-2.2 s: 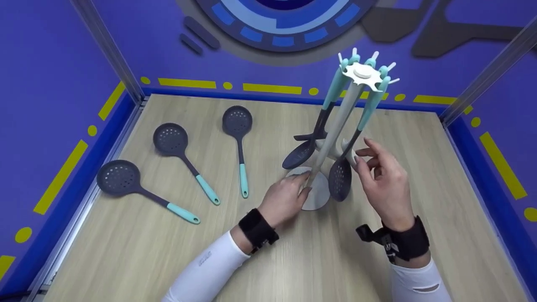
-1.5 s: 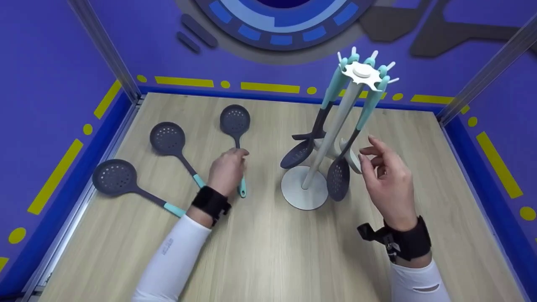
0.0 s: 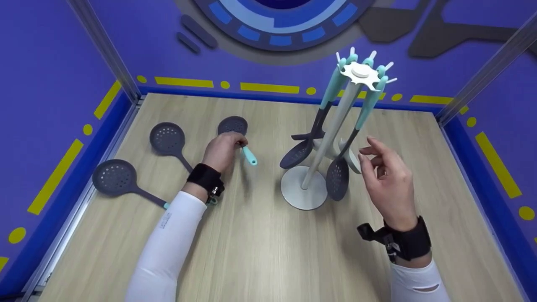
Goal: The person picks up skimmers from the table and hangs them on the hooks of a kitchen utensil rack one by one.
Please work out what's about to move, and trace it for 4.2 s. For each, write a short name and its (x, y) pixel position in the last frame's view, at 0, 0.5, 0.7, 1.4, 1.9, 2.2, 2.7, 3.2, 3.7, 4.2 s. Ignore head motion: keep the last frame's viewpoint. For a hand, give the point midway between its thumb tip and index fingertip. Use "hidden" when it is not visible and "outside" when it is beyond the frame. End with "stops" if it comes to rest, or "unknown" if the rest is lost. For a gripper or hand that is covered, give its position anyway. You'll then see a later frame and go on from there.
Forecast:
gray skimmer with teal handle: (239, 142) (239, 137) (240, 141) (248, 150) (269, 159) (287, 163) (315, 170) (324, 166) (348, 152) (348, 152)
left hand: (247, 147) (247, 143) (247, 143) (252, 150) (274, 164) (293, 170) (318, 176) (325, 175) (317, 172) (313, 174)
right hand: (367, 151) (367, 152) (367, 152) (366, 152) (355, 163) (333, 177) (317, 193) (322, 190) (341, 176) (343, 177)

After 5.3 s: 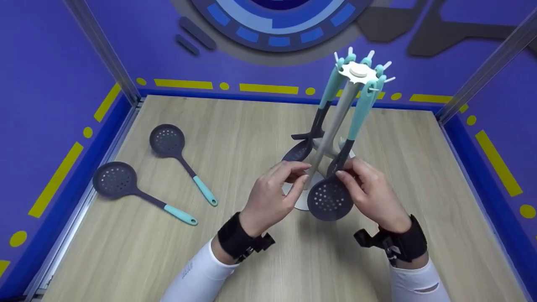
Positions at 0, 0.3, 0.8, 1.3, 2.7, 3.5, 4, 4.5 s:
left hand: (310, 176) (310, 176) (311, 176) (311, 177) (265, 183) (167, 196) (160, 202) (160, 194)
right hand: (341, 176) (341, 175) (340, 174) (342, 171) (352, 165) stops

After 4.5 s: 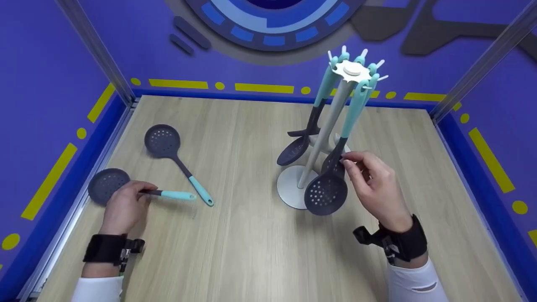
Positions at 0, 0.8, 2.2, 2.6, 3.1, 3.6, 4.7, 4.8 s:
gray skimmer with teal handle: (143, 191) (185, 170) (300, 149) (307, 143) (312, 143) (314, 143) stops
left hand: (156, 195) (193, 169) (305, 154) (313, 146) (316, 146) (318, 146) stops

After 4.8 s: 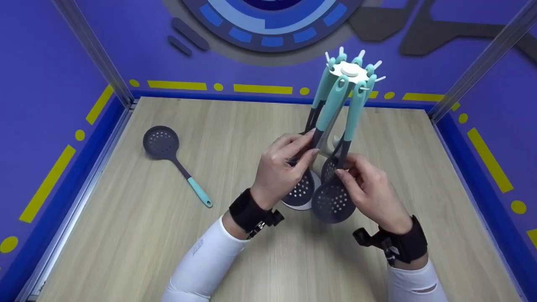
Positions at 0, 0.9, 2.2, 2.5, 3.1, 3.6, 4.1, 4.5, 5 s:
left hand: (318, 144) (318, 146) (310, 154) (293, 154) (234, 163) (197, 179) (196, 184) (199, 181) (204, 172)

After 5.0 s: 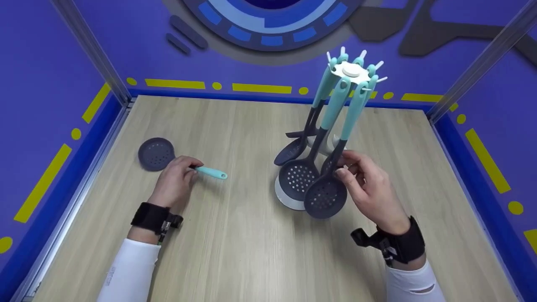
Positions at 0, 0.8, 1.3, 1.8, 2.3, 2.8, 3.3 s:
gray skimmer with teal handle: (182, 164) (207, 160) (247, 154) (267, 146) (290, 131) (297, 127) (301, 133)
left hand: (203, 172) (224, 158) (256, 145) (276, 135) (298, 119) (307, 114) (312, 122)

